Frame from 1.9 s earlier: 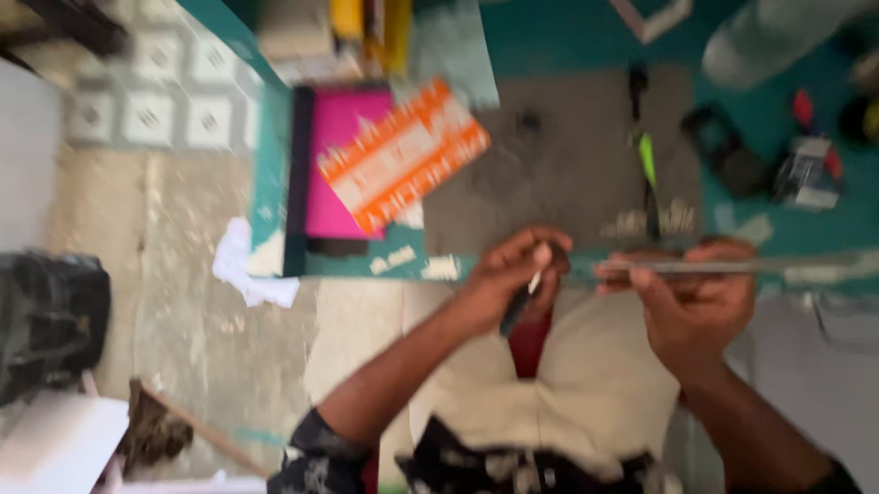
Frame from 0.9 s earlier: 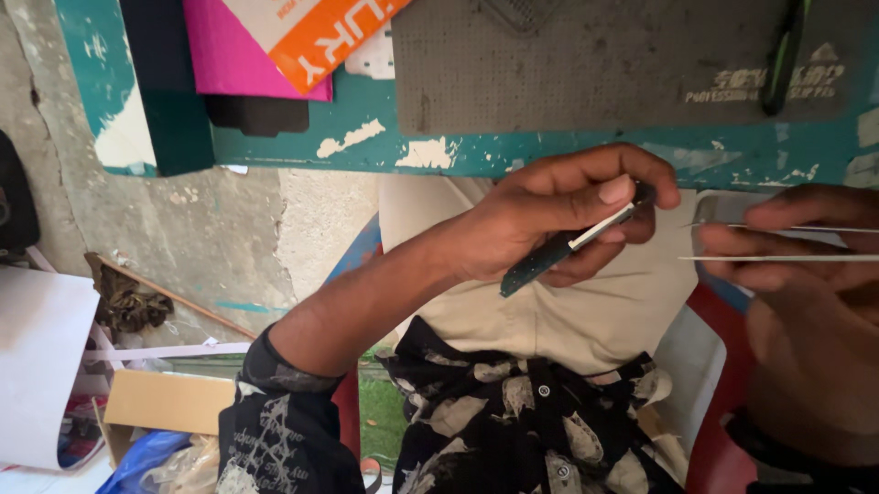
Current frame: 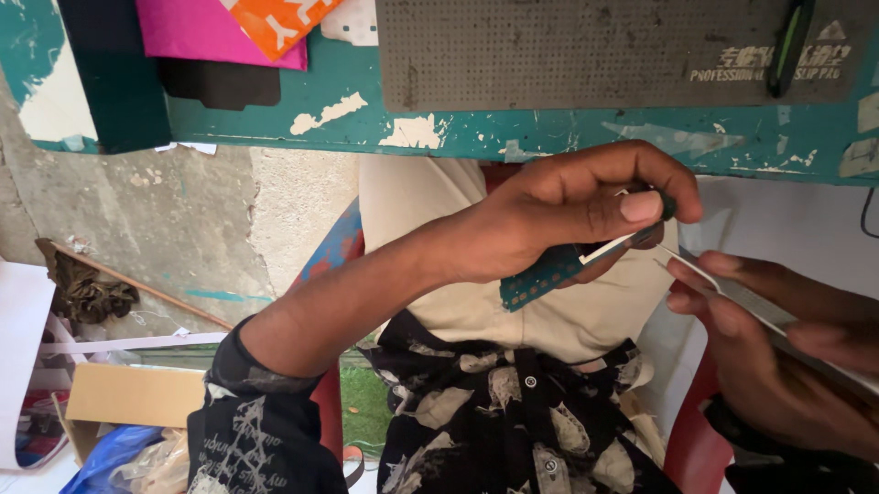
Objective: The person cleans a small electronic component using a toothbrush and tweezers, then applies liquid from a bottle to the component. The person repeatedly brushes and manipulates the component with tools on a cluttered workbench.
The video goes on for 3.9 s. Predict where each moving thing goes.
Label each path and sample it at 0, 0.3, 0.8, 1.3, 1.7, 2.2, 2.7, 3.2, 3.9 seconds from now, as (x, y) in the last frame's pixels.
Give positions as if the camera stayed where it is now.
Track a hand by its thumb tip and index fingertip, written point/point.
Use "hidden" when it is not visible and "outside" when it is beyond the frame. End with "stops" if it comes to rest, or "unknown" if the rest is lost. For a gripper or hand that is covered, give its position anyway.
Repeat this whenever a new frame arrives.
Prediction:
green phone circuit board with screen: (584, 257) (586, 258) (584, 261) (588, 256) (588, 258) (588, 269) (591, 272) (589, 274) (588, 266)
metal tweezers: (783, 336) (780, 331) (792, 300) (795, 278) (805, 319) (804, 330) (807, 353) (807, 329) (793, 286)
left hand: (641, 204)/(676, 224) (643, 208)/(677, 225) (652, 219)/(676, 238) (660, 213)/(681, 248) (661, 217)/(679, 256) (682, 239)/(684, 274) (669, 247)/(681, 271) (677, 249)/(689, 276) (674, 233)/(683, 264)
right hand: (729, 315)/(736, 275) (757, 292)/(698, 276) (727, 250)/(733, 252) (734, 259)/(786, 239) (753, 271)/(758, 275) (733, 298)/(728, 283) (776, 323)/(734, 294) (739, 294)/(765, 283) (730, 264)/(783, 267)

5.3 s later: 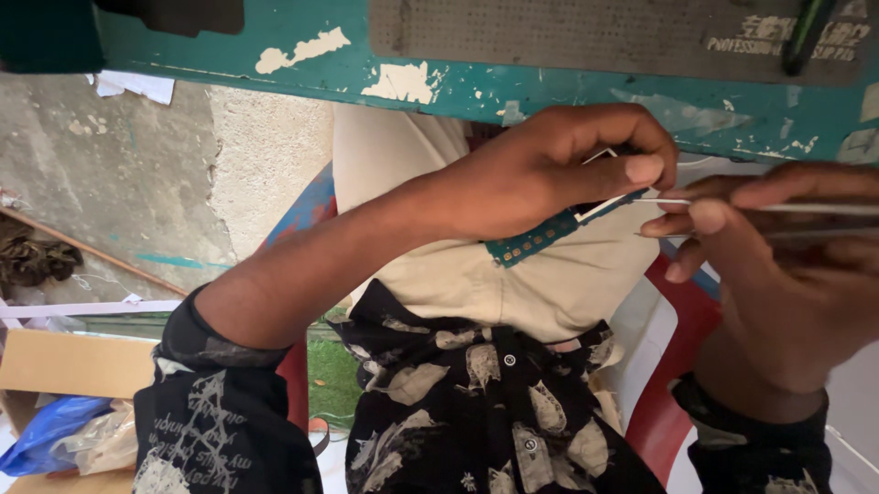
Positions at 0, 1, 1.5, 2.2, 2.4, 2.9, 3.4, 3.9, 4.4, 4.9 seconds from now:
metal tweezers: (783, 220) (772, 217) (787, 313) (778, 326) (782, 299) (796, 239) (807, 222) (811, 218) (796, 268) (790, 282)
left hand: (652, 171)/(657, 187) (655, 192)/(659, 216) (659, 194)/(665, 225) (665, 177)/(670, 201) (662, 180)/(663, 198) (655, 186)/(655, 205) (657, 181)/(664, 217) (666, 179)/(659, 224) stops
right hand: (717, 208)/(743, 208) (724, 211)/(741, 189) (730, 273)/(769, 250) (695, 282)/(690, 244) (690, 271)/(708, 254) (713, 219)/(724, 213) (787, 206)/(789, 196) (805, 207)/(807, 182) (747, 248)/(772, 226) (745, 244)/(787, 235)

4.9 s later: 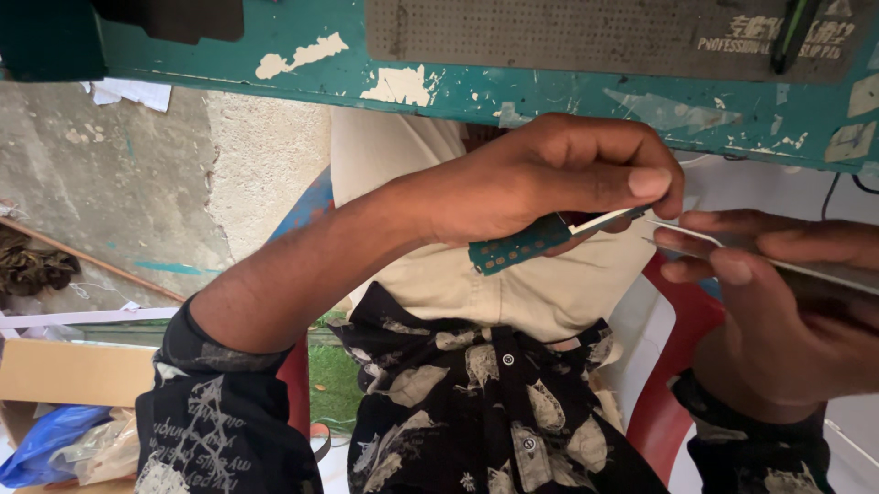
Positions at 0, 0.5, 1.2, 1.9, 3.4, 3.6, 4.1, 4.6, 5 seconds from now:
green phone circuit board with screen: (566, 228) (569, 234) (567, 228) (561, 228) (565, 186) (567, 194) (566, 196) (564, 203) (559, 207)
metal tweezers: (783, 274) (779, 275) (779, 238) (775, 225) (768, 286) (725, 313) (703, 317) (705, 318) (711, 312)
left hand: (658, 181)/(659, 223) (650, 193)/(668, 217) (650, 187)/(656, 215) (649, 186)/(650, 222) (637, 100)/(718, 175) (638, 107)/(698, 190) (636, 106)/(639, 231) (642, 112)/(637, 234) (617, 124)/(621, 232)
right hand: (739, 239)/(779, 228) (728, 238)/(767, 232) (715, 205)/(733, 208) (707, 200)/(728, 199) (684, 270)/(719, 222) (685, 284)/(687, 257) (672, 258)/(655, 238) (650, 270)/(648, 237) (659, 286)/(652, 240)

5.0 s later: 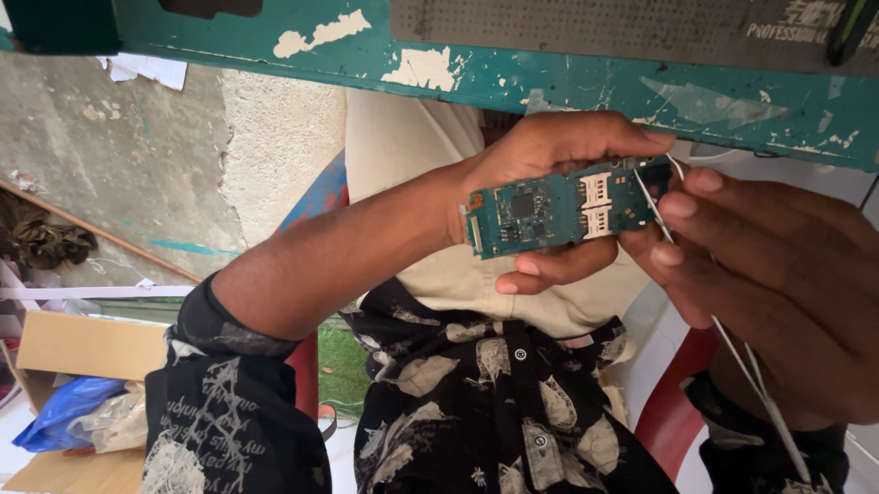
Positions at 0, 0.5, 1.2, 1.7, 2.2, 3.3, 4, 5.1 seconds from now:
green phone circuit board with screen: (569, 209) (573, 207) (590, 195) (623, 187) (618, 181) (619, 183) (617, 185) (607, 192)
metal tweezers: (728, 329) (735, 326) (775, 310) (829, 245) (823, 278) (814, 283) (867, 269) (872, 175)
left hand: (637, 121)/(634, 239) (637, 114)/(634, 258) (671, 95)/(717, 197) (673, 132)/(739, 110) (675, 140)/(727, 102) (687, 144)/(739, 100) (679, 151)/(720, 80) (675, 165)/(708, 96)
right hand: (672, 296)/(667, 249) (664, 279)/(664, 239) (719, 285)/(723, 244) (777, 238)/(835, 241) (762, 240)/(827, 235) (736, 237)/(798, 219) (744, 205)/(776, 186) (769, 169)/(766, 160)

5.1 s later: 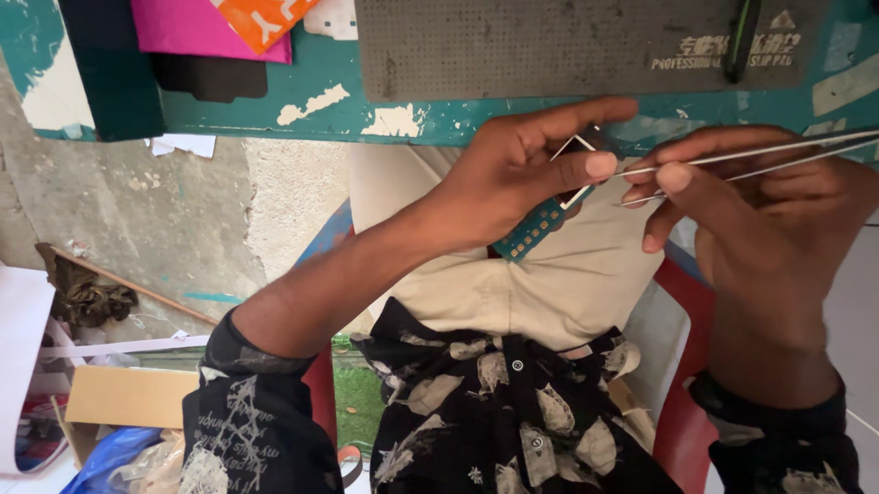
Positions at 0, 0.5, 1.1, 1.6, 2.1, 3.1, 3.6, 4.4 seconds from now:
green phone circuit board with screen: (556, 200) (547, 203) (543, 209) (555, 218) (559, 221) stops
metal tweezers: (755, 161) (773, 133) (766, 152) (769, 236) (753, 269) (748, 257) (748, 212) (744, 165)
left hand: (604, 171)/(630, 112) (591, 162)/(642, 130) (586, 165)/(644, 135) (597, 178)/(651, 147) (603, 183)/(655, 154) (610, 180)/(650, 139) (612, 182)/(652, 132) (612, 187)/(654, 140)
right hand: (675, 165)/(674, 158) (725, 153)/(696, 149) (728, 168)/(712, 136) (715, 221)/(732, 209) (686, 236)/(721, 223) (646, 229)/(667, 208) (665, 196)/(676, 187) (683, 179)/(677, 168)

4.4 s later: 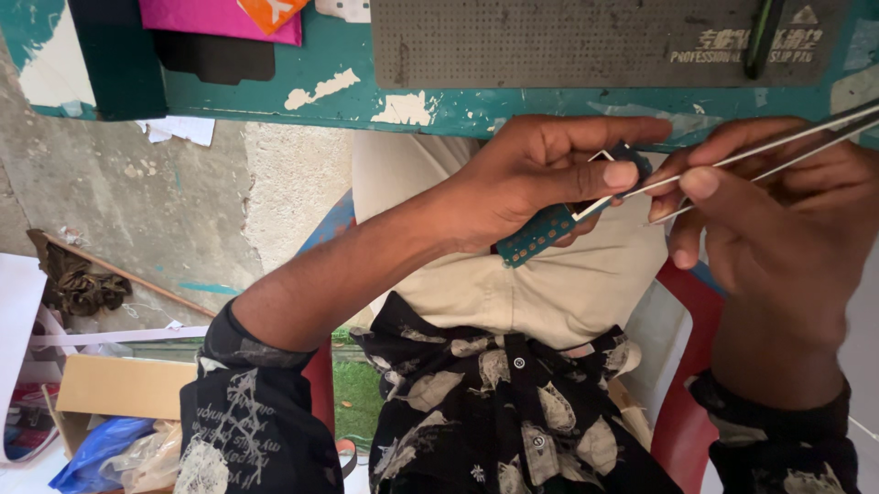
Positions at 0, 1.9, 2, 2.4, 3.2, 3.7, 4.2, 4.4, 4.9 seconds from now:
green phone circuit board with screen: (571, 210) (562, 110) (562, 116) (564, 104) (561, 118) (561, 117) (543, 109) (549, 106) (553, 120)
metal tweezers: (762, 158) outside outside outside outside outside outside outside outside
left hand: (625, 177)/(667, 131) outside outside outside (589, 51)/(637, 6) (583, 47)/outside (565, 29)/outside (568, 33)/outside (572, 48)/(629, 3)

